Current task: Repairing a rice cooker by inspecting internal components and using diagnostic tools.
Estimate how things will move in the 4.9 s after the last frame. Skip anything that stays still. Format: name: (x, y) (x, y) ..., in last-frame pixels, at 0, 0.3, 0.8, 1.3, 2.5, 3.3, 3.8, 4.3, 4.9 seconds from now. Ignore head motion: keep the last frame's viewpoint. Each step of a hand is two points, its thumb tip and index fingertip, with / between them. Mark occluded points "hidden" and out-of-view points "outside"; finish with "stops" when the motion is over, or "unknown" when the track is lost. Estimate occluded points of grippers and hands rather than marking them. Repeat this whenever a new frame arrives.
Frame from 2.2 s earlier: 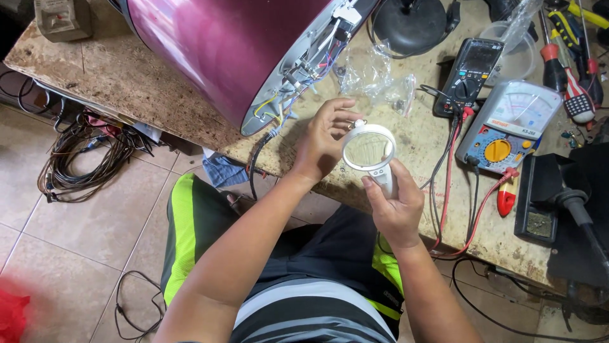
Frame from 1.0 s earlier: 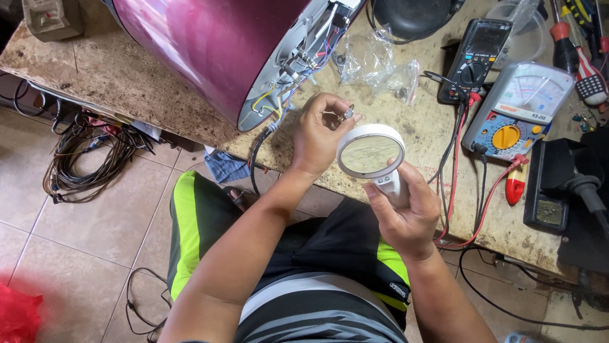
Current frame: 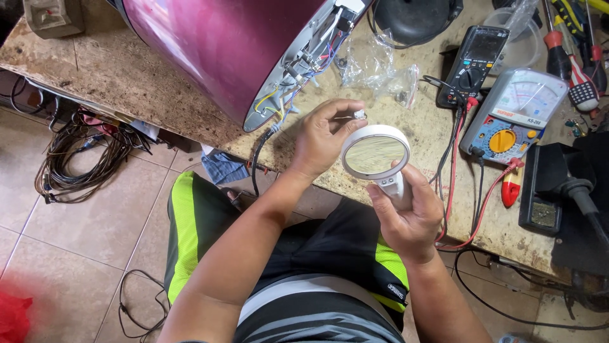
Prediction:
white magnifying glass: (380, 161) (383, 161) (386, 161) (386, 162) (397, 181) (452, 248) (451, 244) (447, 240) (446, 228)
small round thermostat: (359, 114) (362, 117) (362, 118) (362, 119) (363, 130) (402, 135) (410, 140) (405, 142) (397, 136)
left hand: (365, 119)/(360, 105) (365, 120)/(368, 106) (364, 121)/(370, 106) (364, 122)/(371, 106) (367, 140)/(369, 123) (399, 150)/(410, 134) (413, 158)/(417, 136) (408, 158)/(414, 136) (402, 156)/(405, 133)
right hand: (370, 185)/(394, 162) (374, 186)/(399, 163) (378, 185)/(403, 163) (378, 187)/(404, 165) (385, 206)/(411, 185) (426, 264)/(457, 240) (429, 259)/(456, 241) (426, 260)/(461, 237) (428, 247)/(467, 223)

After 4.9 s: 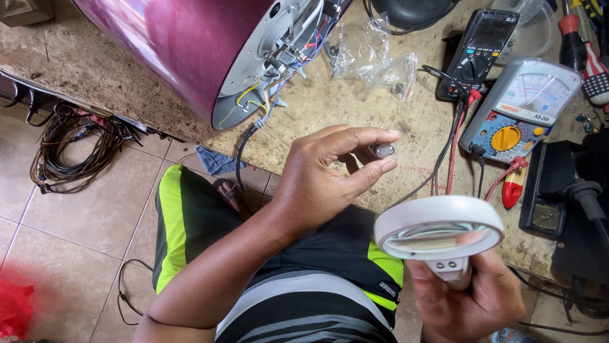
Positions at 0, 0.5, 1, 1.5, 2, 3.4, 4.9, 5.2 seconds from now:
white magnifying glass: (442, 239) (504, 196) (424, 201) (443, 214) (438, 213) (424, 212) (409, 206) (408, 209)
small round thermostat: (383, 150) (341, 125) (341, 122) stops
small round thermostat: (379, 135) (379, 135) (386, 134) (414, 141) (408, 147) (389, 148) (357, 124) (377, 150)
left hand: (394, 164)/(397, 139) (346, 135)/(348, 118) (386, 142)/(380, 131) (413, 152)/(416, 130) (409, 160)/(406, 138) (393, 158)/(386, 141) (359, 134)/(360, 111) (386, 157)/(383, 135)
right hand: (421, 259)/(464, 234) (473, 226)/(514, 203) (414, 228)/(447, 205) (422, 239)/(468, 207) (419, 240)/(462, 214) (407, 242)/(447, 215) (398, 235)/(434, 208) (396, 241)/(435, 212)

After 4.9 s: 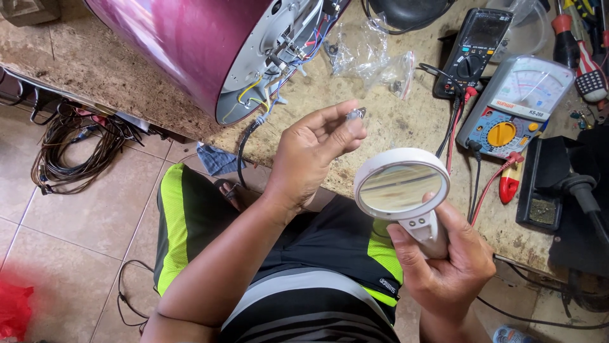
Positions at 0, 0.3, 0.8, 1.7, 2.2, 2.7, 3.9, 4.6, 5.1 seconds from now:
white magnifying glass: (407, 197) (406, 201) (406, 204) (401, 199) (402, 200) (418, 234) (413, 228) (407, 223) (407, 223)
small round thermostat: (355, 116) (374, 140) (373, 150) (368, 148) (365, 146) (360, 141) (356, 143) stops
left hand: (357, 128)/(358, 106) (383, 149)/(380, 127) (385, 155)/(383, 138) (381, 152)/(378, 136) (378, 151)/(372, 136) (371, 145)/(368, 130) (369, 146)/(364, 131) (370, 150)/(364, 137) (372, 150)/(364, 134)
right hand: (396, 226)/(431, 199) (395, 232)/(432, 203) (395, 234)/(431, 205) (390, 231)/(425, 206) (392, 234)/(428, 207) (405, 264)/(448, 225) (400, 257)/(441, 220) (394, 250)/(433, 215) (393, 248)/(433, 214)

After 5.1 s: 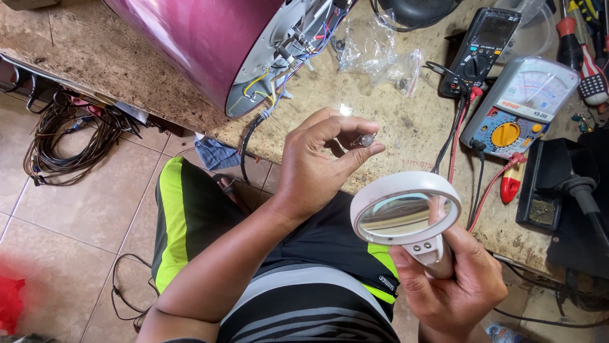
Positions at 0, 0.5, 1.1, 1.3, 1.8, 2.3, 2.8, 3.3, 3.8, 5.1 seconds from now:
white magnifying glass: (412, 220) (411, 213) (391, 130) (403, 141) stops
small round thermostat: (366, 140) (362, 140) (349, 136) stops
left hand: (383, 146)/(376, 129) (375, 147)/(371, 131) (357, 144)/(352, 128) (358, 145)/(354, 124) (359, 146)/(355, 131) (361, 149)/(353, 133) (356, 149)/(351, 127) (371, 177)/(371, 160) (413, 272)/(419, 240) (406, 268)/(398, 241)
right hand: (401, 244)/(441, 211) (404, 236)/(439, 205) (396, 149)/(414, 135) (439, 189)/(450, 180) (586, 298)/outside (589, 305)/outside (508, 228)/(536, 214) (457, 228)/(462, 236) (521, 143)/(519, 137) (419, 258)/(422, 252)

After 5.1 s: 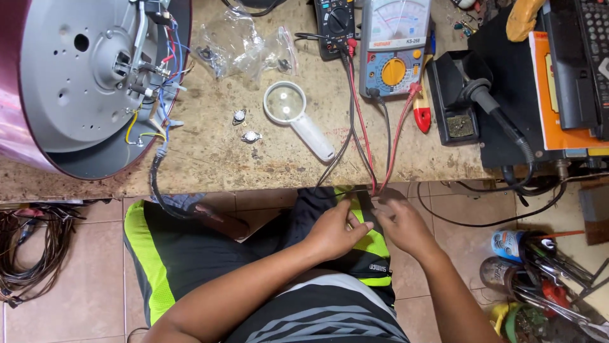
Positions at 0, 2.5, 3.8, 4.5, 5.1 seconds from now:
small round thermostat: (250, 137) hidden (247, 122) (257, 125) (254, 129)
black multimeter probe: hidden hidden (286, 116) (279, 110) (436, 59)
red multimeter probe: hidden hidden (297, 125) (291, 123) (447, 67)
left hand: (367, 228)/(356, 206) (275, 150)/(269, 134) (255, 127)/(243, 111) (258, 134)/(253, 119) (253, 135)/(254, 120)
right hand: (379, 214)/(381, 206) (502, 257)/(494, 208) (288, 139)/(277, 142) (285, 137)/(282, 148) (421, 69)/(427, 86)

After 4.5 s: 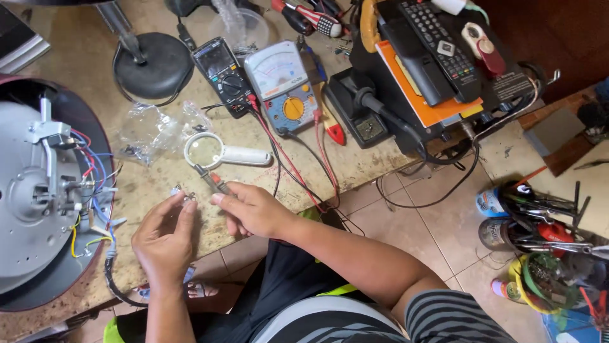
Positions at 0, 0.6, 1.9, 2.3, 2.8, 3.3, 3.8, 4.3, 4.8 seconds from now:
white magnifying glass: (225, 153) (225, 153) (225, 153) (225, 153) (225, 153) (225, 153) (174, 150) (223, 147) (199, 152)
small round thermostat: (189, 198) (185, 204) (189, 204) (204, 213) (209, 219) (203, 210) (150, 198) (169, 194) (177, 196)
black multimeter probe: (206, 177) (301, 96) (107, 267) (153, 288) (157, 293) (160, 291) (118, 254) (70, 211) (70, 211)
red multimeter probe: (220, 184) (326, 93) (220, 216) (217, 213) (221, 219) (228, 218) (212, 214) (197, 211) (197, 211)
left hand: (193, 205)/(183, 195) (186, 208)/(182, 196) (201, 206)/(190, 193) (217, 209)/(209, 196) (223, 216)/(217, 203) (216, 205)/(211, 192) (157, 198)/(137, 186) (162, 204)/(158, 198) (182, 206)/(165, 188)
right hand: (216, 200)/(218, 209) (307, 103)/(320, 112) (215, 219)/(207, 219) (223, 217)/(221, 210) (226, 221)/(225, 215) (220, 230)/(217, 212) (173, 167)/(165, 143) (227, 165)/(209, 127) (200, 190)/(184, 145)

